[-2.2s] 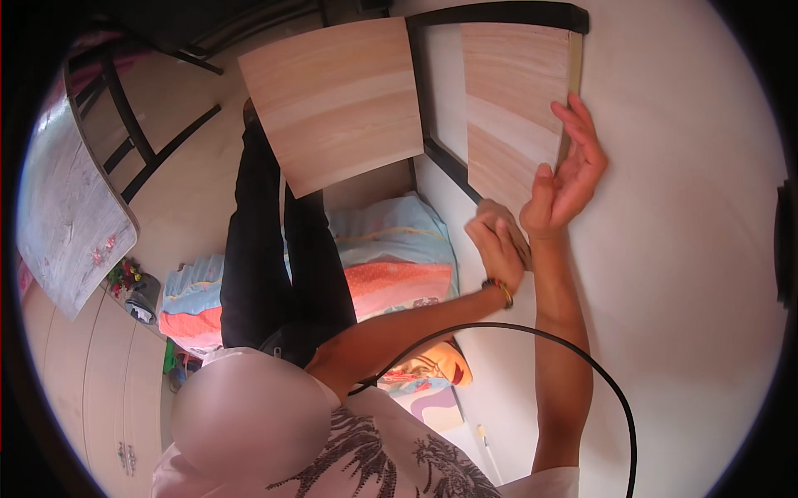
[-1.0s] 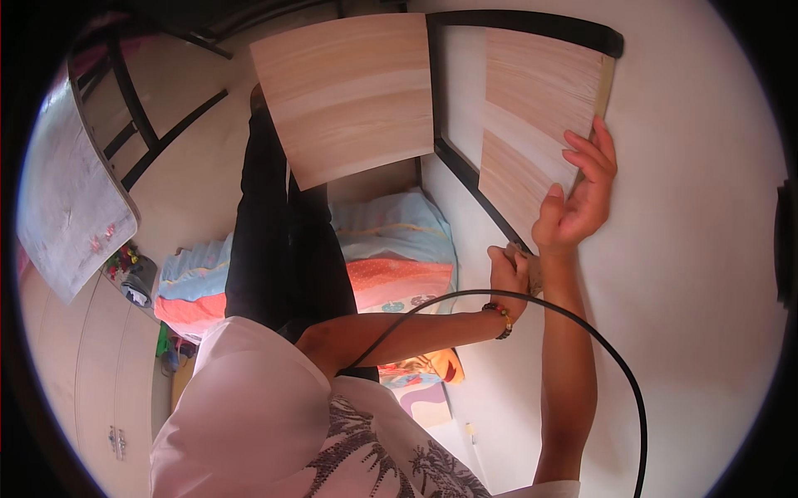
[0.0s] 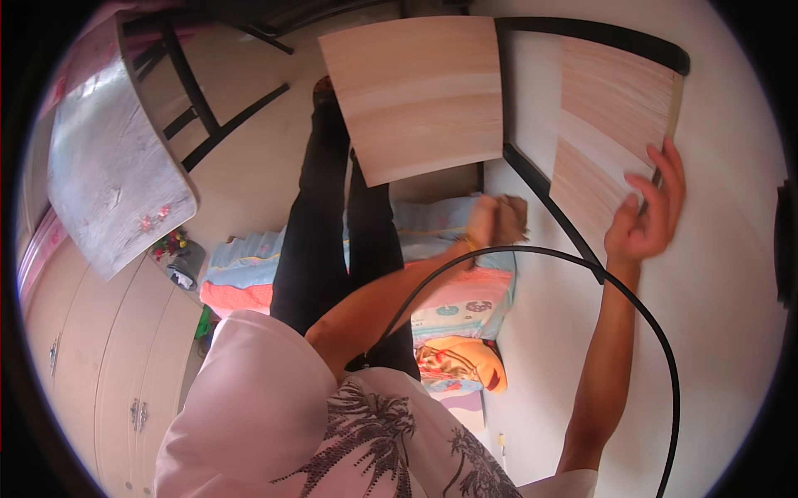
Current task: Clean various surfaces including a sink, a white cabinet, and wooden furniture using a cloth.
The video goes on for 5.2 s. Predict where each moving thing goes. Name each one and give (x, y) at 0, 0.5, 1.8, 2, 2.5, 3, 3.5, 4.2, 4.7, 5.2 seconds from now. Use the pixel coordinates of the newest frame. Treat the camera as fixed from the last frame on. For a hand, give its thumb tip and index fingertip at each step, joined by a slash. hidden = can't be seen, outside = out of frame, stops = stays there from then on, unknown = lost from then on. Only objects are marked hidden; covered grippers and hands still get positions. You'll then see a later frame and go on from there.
brown cloth: (509, 219) (389, 148) (379, 179) (378, 170) (380, 172) (357, 125) (333, 47) (337, 80) (374, 151) (400, 162)
left hand: (514, 214)/(515, 220) (364, 137)/(386, 130) (358, 195)/(353, 187) (371, 189)/(376, 172) (379, 186)/(377, 165) (355, 137)/(352, 114) (328, 51)/(323, 28) (332, 77)/(326, 58) (373, 157)/(367, 137) (395, 179)/(394, 155)
right hand: (632, 195)/(629, 183) (413, 136)/(419, 122) (410, 178)/(406, 162) (392, 171)/(382, 157) (380, 179)/(370, 159) (355, 130)/(346, 106) (327, 45)/(315, 24) (331, 71)/(330, 50) (373, 153)/(370, 130) (399, 166)/(399, 145)

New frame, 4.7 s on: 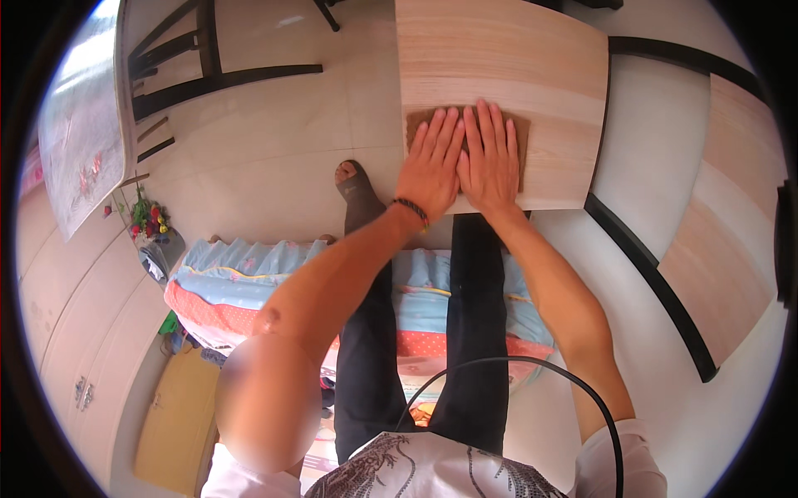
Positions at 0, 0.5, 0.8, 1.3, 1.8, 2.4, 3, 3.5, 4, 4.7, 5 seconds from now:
brown cloth: (468, 149) (500, 180) (503, 152) (563, 41) outside outside (565, 12) (554, 127) (556, 32) (561, 149) (559, 170)
left hand: (461, 158)/(462, 122) (485, 206)/(495, 166) (479, 66)/(488, 29) (496, 32)/outside (472, 29)/outside (462, 45)/(455, 13) (475, 37)/(472, 2) (480, 42)/(480, 8) (489, 50)/(490, 17) (492, 59)/(497, 28) (481, 63)/(484, 27)
right hand: (463, 151)/(470, 110) (493, 188)/(504, 153) (506, 154)/(534, 123) (558, 32)/(593, 28) outside outside (564, 9)/outside (553, 126)/(577, 114) (549, 12)/(576, 5) (563, 147)/(594, 166) (575, 176)/(565, 180)

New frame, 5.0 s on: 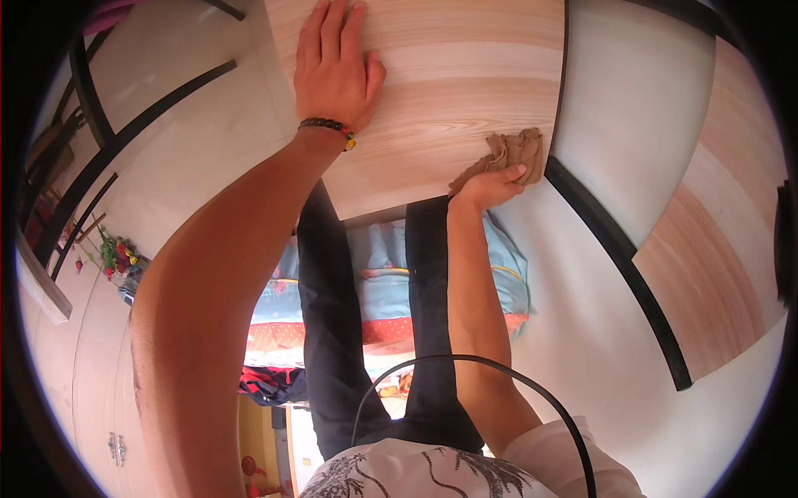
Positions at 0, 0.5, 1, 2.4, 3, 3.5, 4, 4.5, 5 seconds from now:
brown cloth: (506, 159) (371, 191) (347, 188) (181, 99) (259, 241) (171, 104) (402, 212) (449, 281) hidden
left hand: (366, 57)/(358, 3) (349, 48)/outside (342, 49)/outside (323, 211)/(303, 163) (351, 203)/(343, 164) (324, 208)/(304, 167) (314, 296)/(315, 284) (272, 337)/(278, 317) outside
right hand: (527, 170)/(516, 168) (371, 206)/(357, 200) (356, 210)/(345, 199) (181, 101)/(177, 86) (264, 247)/(266, 230) (202, 116)/(172, 103) (409, 251)/(399, 216) (455, 314)/(459, 290) unknown

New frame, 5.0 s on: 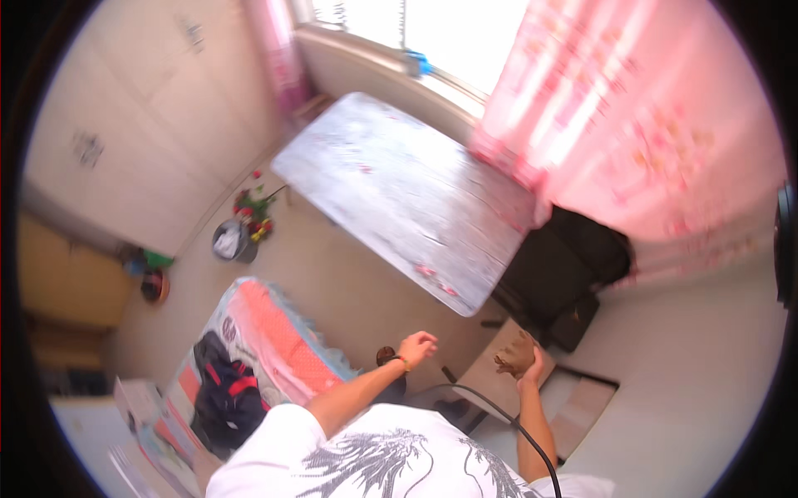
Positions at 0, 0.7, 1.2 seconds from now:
brown cloth: (514, 356) (330, 254) (238, 193)
left hand: (430, 342)/(435, 339) (249, 389)/(259, 392) (201, 313)/(207, 313)
right hand: (538, 347)/(528, 341) (367, 296)/(359, 300) (241, 179)/(243, 187)

